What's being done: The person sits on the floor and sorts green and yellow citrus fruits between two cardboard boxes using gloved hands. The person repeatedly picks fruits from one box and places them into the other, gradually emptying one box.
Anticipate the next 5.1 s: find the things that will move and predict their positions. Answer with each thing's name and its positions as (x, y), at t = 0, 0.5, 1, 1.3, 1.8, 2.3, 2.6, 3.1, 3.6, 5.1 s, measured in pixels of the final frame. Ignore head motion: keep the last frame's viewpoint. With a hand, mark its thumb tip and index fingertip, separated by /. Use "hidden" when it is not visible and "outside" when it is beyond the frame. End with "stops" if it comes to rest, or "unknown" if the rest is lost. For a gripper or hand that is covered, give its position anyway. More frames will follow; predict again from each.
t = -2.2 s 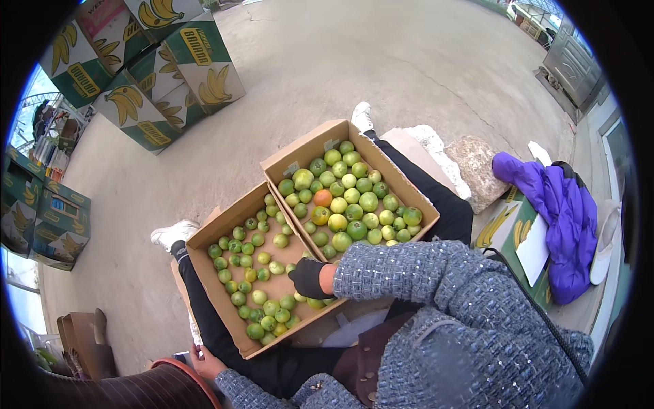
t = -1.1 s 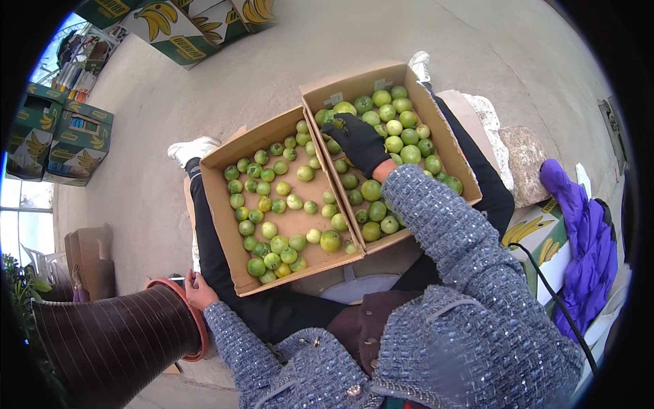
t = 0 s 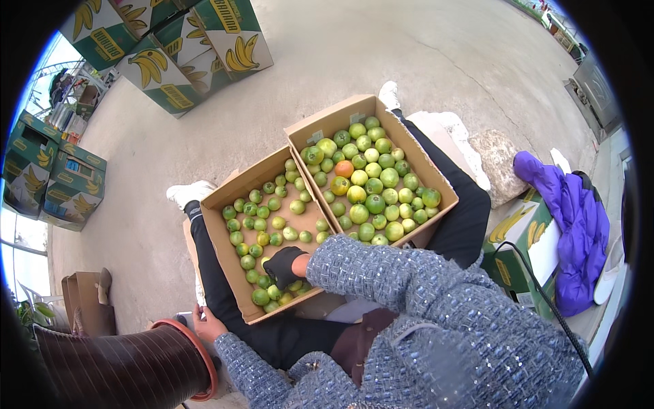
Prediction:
green citrus fruit: (261, 297) (261, 297) (261, 297) (261, 297) (261, 297) (261, 297) (261, 297) (261, 297) (261, 297) (317, 155)
right hand: (282, 287)/(276, 275) (322, 162)/(324, 154) (319, 180)/(320, 162) (316, 178)/(320, 146) (321, 173)/(314, 142) (327, 173)/(322, 142) (319, 167)/(313, 137) (323, 175)/(322, 144) (302, 261)/(293, 249) (315, 168)/(319, 149)

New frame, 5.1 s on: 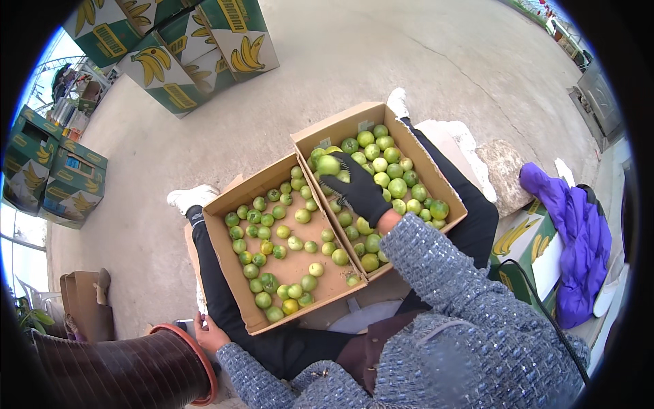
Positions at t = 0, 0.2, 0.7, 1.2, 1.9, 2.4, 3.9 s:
white cigarette: (185, 320) (185, 320) (184, 321) (185, 323) (183, 322) (162, 328) (346, 289)
green citrus fruit: (328, 166) (334, 178) stops
left hand: (205, 316)/(197, 312) (204, 316)/(197, 313) (204, 318)/(197, 313) (205, 319)/(198, 314) (203, 318)/(196, 314) (188, 321)/(175, 314) (389, 308)/(379, 284)
right hand: (324, 179)/(328, 158) (327, 185)/(341, 175) (331, 195)/(334, 178) (334, 155)/(335, 146) (319, 159)/(312, 147) (364, 212)/(352, 192) (354, 291)/(350, 281)

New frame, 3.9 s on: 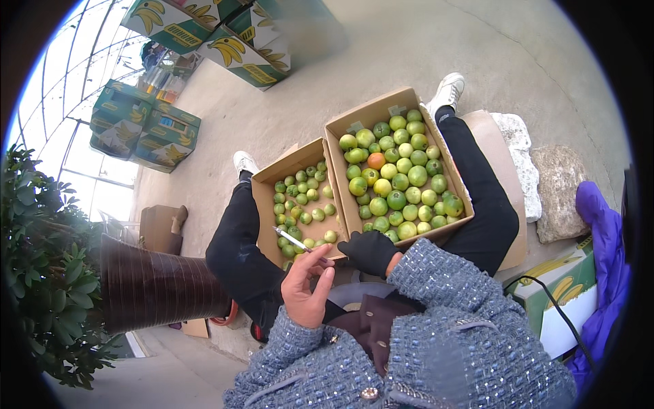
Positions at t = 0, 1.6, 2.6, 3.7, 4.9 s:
white cigarette: (292, 239) (226, 248) hidden hidden hidden
left hand: (331, 272)/(324, 246) (250, 264)/(241, 243) (157, 379)/(139, 366) unknown
right hand: (348, 259)/(348, 249) (376, 286)/(365, 277) (376, 283)/(371, 272) (314, 374)/(272, 332) outside/(203, 371)

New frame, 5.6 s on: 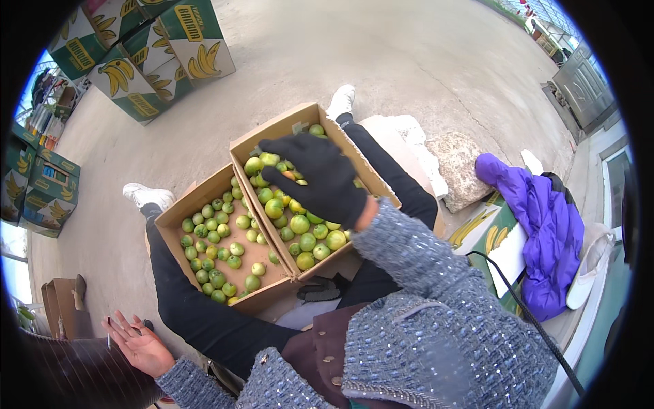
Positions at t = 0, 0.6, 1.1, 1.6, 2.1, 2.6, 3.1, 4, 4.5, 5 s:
white cigarette: (108, 332) (130, 326) (138, 321) stops
yellow-green citrus fruit: (274, 209) (269, 190) (259, 221) (250, 251) stops
green citrus fruit: (268, 177) (268, 177) (268, 177) (265, 178) hidden hidden hidden (243, 238) stops
olive-green citrus fruit: (253, 166) (253, 166) (253, 166) (258, 164) (267, 155) (225, 228) (227, 229) stops
green citrus fruit: hidden hidden hidden hidden hidden hidden hidden (268, 196) (268, 196) (257, 184)
left hand: (112, 337)/(104, 319) (141, 319)/(127, 311) (150, 318)/(137, 308) (150, 315)/(136, 306) (154, 313)/(138, 306) (155, 315)/(138, 306) (156, 313)/(140, 305) (152, 316)/(139, 307) stops
right hand: (273, 179)/(272, 147) (263, 205)/(266, 179) (250, 257)/(249, 254) (263, 173)/(261, 151) (265, 161)/(265, 146) (234, 237)/(231, 233) (230, 237)/(228, 235) (248, 270)/(244, 265) (240, 247)/(229, 242) (253, 194)/(251, 176)

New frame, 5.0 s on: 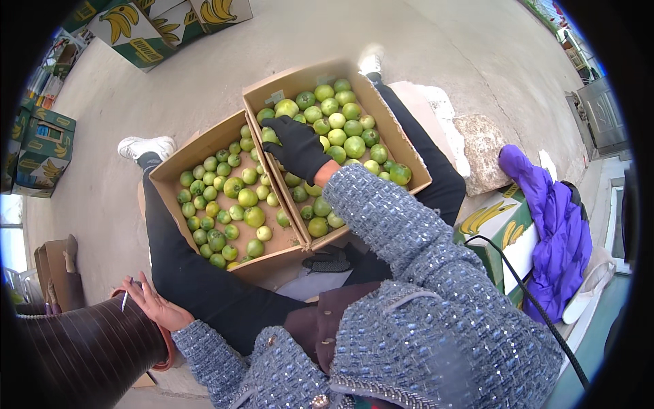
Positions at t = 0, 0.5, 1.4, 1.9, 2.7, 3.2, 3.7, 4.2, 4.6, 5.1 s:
yellow-orange citrus fruit: (300, 154) (300, 154) (255, 230) (265, 233) (281, 236) stops
large light green citrus fruit: (286, 109) (286, 109) (286, 109) (286, 109) (283, 111) (281, 112) (260, 147) (237, 190) hidden hidden
green citrus fruit: (270, 136) (269, 248) stops
left hand: (139, 289)/(126, 278) (141, 289)/(126, 280) (144, 292)/(127, 283) (144, 282)/(128, 275) (143, 286)/(126, 277) (143, 285)/(125, 278) (145, 286)/(127, 279) (147, 290)/(130, 281) (151, 287)/(132, 278) (153, 286)/(134, 278)
right hand: (264, 148)/(263, 127) (262, 223)/(255, 219) (262, 232)/(251, 224) (272, 239)/(265, 238) (281, 120)/(277, 108) (279, 125)/(282, 99) (270, 228)/(260, 216) (250, 200)/(247, 183) (244, 171)/(248, 158) (226, 181)/(236, 168)

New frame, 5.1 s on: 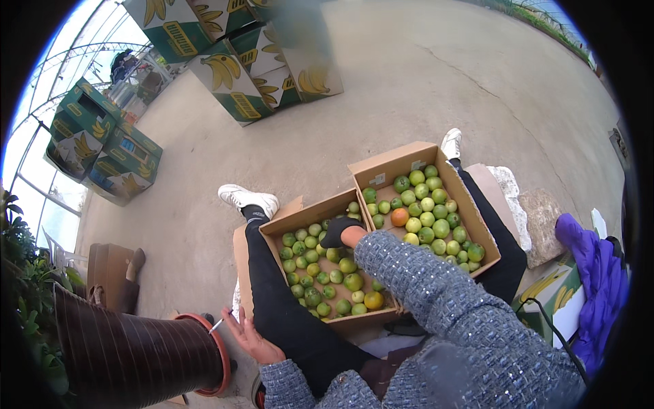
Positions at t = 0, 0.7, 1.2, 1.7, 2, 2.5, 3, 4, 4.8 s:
large light green citrus fruit: hidden hidden (328, 240) hidden hidden hidden hidden (342, 237) (343, 237)
right hand: (325, 246)/(334, 237) (323, 224)/(336, 221) (315, 229)/(326, 233) (322, 232)/(336, 228) (315, 245)/(326, 239) (337, 237)/(340, 233) (337, 243)/(332, 231) (347, 238)/(347, 223) (426, 187)/(424, 174)

